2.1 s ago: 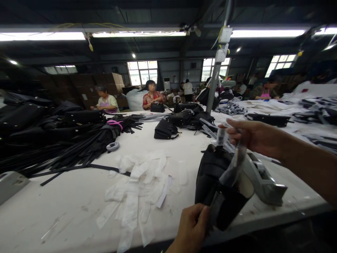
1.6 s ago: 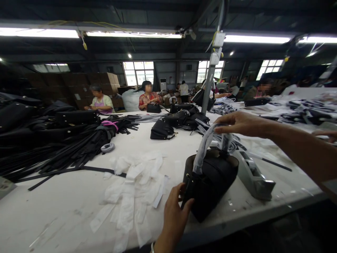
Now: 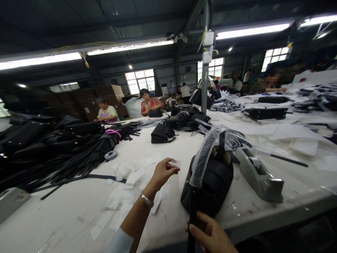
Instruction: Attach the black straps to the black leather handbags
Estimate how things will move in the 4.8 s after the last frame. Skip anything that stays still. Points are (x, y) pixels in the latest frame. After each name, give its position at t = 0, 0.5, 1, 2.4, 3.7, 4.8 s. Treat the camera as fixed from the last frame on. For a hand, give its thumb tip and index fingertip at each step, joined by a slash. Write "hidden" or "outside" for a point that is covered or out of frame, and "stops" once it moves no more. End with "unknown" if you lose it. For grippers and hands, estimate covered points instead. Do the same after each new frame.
small translucent protective sleeve: (174, 172) (172, 241) (169, 244) (178, 245) (184, 250) outside
left hand: (178, 169)/(177, 164) (180, 225)/(178, 219) (171, 235)/(165, 233) (182, 206)/(184, 208) (186, 252)/outside (173, 243)/(169, 244)
right hand: (190, 225)/(184, 223) (182, 220)/(180, 220) (182, 230)/(186, 249) (189, 212)/(190, 209) outside/(187, 247) (183, 217)/(186, 227)

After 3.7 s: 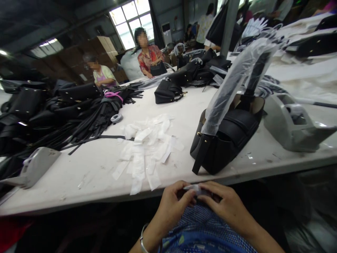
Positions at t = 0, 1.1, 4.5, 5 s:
black handbag with plastic-wrapped strap: (227, 135) (224, 134) (221, 134) (224, 135)
small translucent protective sleeve: (194, 190) (180, 195) (197, 152) (205, 158)
left hand: (196, 192)/(195, 192) (183, 185)/(179, 186) (195, 156)/(201, 160) (200, 168)/(207, 158)
right hand: (201, 195)/(197, 187) (194, 167)/(196, 174) (204, 153)/(209, 165) (204, 158)/(208, 172)

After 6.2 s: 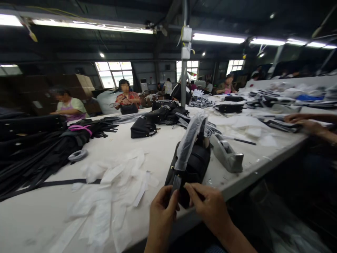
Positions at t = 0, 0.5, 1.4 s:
right hand: (190, 186)/(189, 198) (233, 145)/(234, 149) (232, 175)/(231, 178)

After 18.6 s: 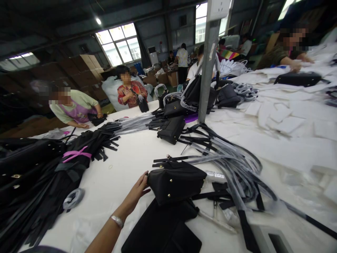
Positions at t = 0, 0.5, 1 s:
black leather handbag with buckle tab: (163, 231) outside outside
left hand: (148, 174)/(150, 170) (156, 219)/(155, 202) (146, 243)/(148, 229)

